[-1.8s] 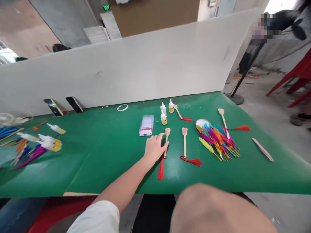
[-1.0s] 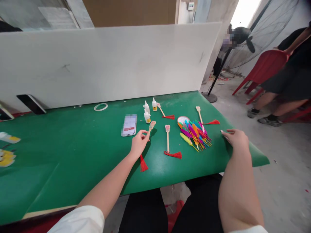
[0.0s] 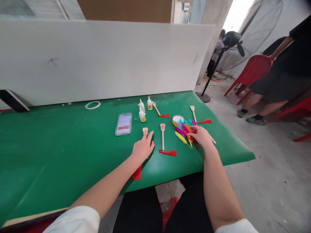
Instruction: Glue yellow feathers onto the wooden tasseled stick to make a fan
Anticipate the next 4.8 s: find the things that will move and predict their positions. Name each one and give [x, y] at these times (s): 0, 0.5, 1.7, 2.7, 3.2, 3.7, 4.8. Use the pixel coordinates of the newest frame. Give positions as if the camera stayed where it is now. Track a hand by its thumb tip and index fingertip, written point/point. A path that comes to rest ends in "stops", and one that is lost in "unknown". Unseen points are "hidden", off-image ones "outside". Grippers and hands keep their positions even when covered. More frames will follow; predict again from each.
left hand: [152, 141]/[152, 132] [182, 137]/[185, 136] [190, 143]/[188, 128] [181, 135]/[179, 120] [181, 135]/[176, 118] [180, 134]/[182, 126] [183, 126]/[184, 130]
right hand: [188, 133]/[190, 127] [190, 132]/[190, 130] [196, 130]/[199, 125] [188, 133]/[190, 132] [192, 131]/[193, 134] [192, 139]/[193, 139] [188, 135]/[187, 132]

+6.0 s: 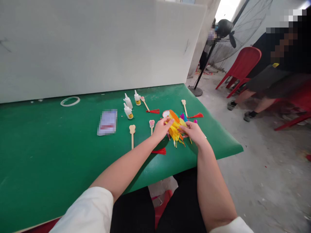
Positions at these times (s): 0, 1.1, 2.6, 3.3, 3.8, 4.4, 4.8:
left hand: [174, 121]/[173, 120] [167, 118]/[166, 116] [166, 131]/[168, 119] [166, 129]/[166, 117] [173, 133]/[168, 132] [167, 126]/[164, 127] [166, 126]/[162, 129]
right hand: [180, 127]/[181, 128] [191, 122]/[190, 123] [185, 133]/[184, 124] [180, 134]/[182, 136] [181, 130]/[182, 130] [188, 130]/[190, 131] [175, 142]/[180, 141]

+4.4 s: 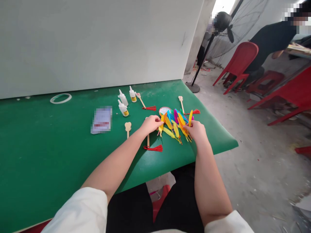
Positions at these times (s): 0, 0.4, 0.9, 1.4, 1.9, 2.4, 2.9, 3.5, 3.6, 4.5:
yellow feather: hidden hidden [186, 120] [183, 114] [182, 111] [171, 115] [167, 116] [173, 115] stops
left hand: [163, 123]/[161, 124] [163, 123]/[158, 125] [164, 120]/[160, 118] [172, 117]/[170, 119] [173, 119]/[171, 120] [172, 117]/[170, 118] [170, 118]/[169, 119] stops
right hand: [184, 126]/[187, 128] [172, 139]/[177, 137] [177, 127]/[179, 129] [186, 113]/[176, 123] [187, 113]/[186, 120] [179, 118]/[176, 116] [171, 122]/[170, 122] stops

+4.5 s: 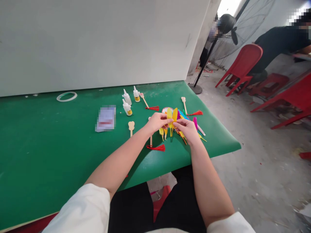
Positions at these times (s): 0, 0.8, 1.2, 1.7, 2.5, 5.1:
wooden stick with red tassel: [131, 133] [131, 133] [123, 141] [123, 157] [132, 155] [137, 154]
yellow feather: [175, 116] [162, 116] [157, 114] [156, 115] [127, 137] hidden
left hand: [174, 120]/[172, 121] [138, 141]/[141, 133] [129, 135]/[129, 124] [129, 143]/[130, 130] [129, 135]/[136, 140] unknown
right hand: [173, 123]/[174, 123] [163, 122]/[166, 123] [157, 120]/[160, 121] [154, 122]/[156, 123] [132, 145]/[137, 154] unknown

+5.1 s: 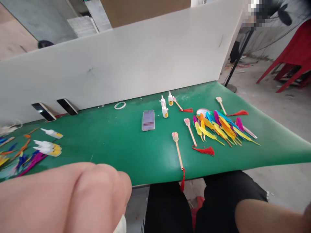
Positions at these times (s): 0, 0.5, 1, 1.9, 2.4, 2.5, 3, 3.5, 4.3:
yellow feather: hidden hidden hidden [143, 126] [173, 148] [173, 148] [170, 146] [169, 145] [169, 144]
white glue bottle with yellow label: [165, 112] [165, 112] [165, 112] [167, 111] [187, 112] [189, 112] [187, 121] [184, 123] [181, 125]

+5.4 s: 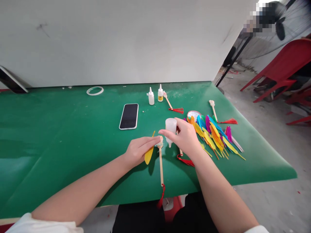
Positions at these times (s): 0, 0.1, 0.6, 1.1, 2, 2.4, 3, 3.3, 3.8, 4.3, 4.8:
white glue bottle with yellow label: [171, 130] [171, 132] [174, 131] [174, 131] [171, 130] [172, 126] [174, 127] [173, 124] [173, 132] [174, 124] [171, 123]
right hand: [159, 131]/[174, 133] [161, 130]/[171, 133] [159, 138]/[164, 133] [160, 136]/[166, 132] [161, 132]/[167, 130] [162, 133]/[164, 120] [166, 126]/[169, 119] [164, 130]/[169, 112] [167, 134]/[163, 120] [167, 127]/[167, 119] [165, 129]/[165, 116]

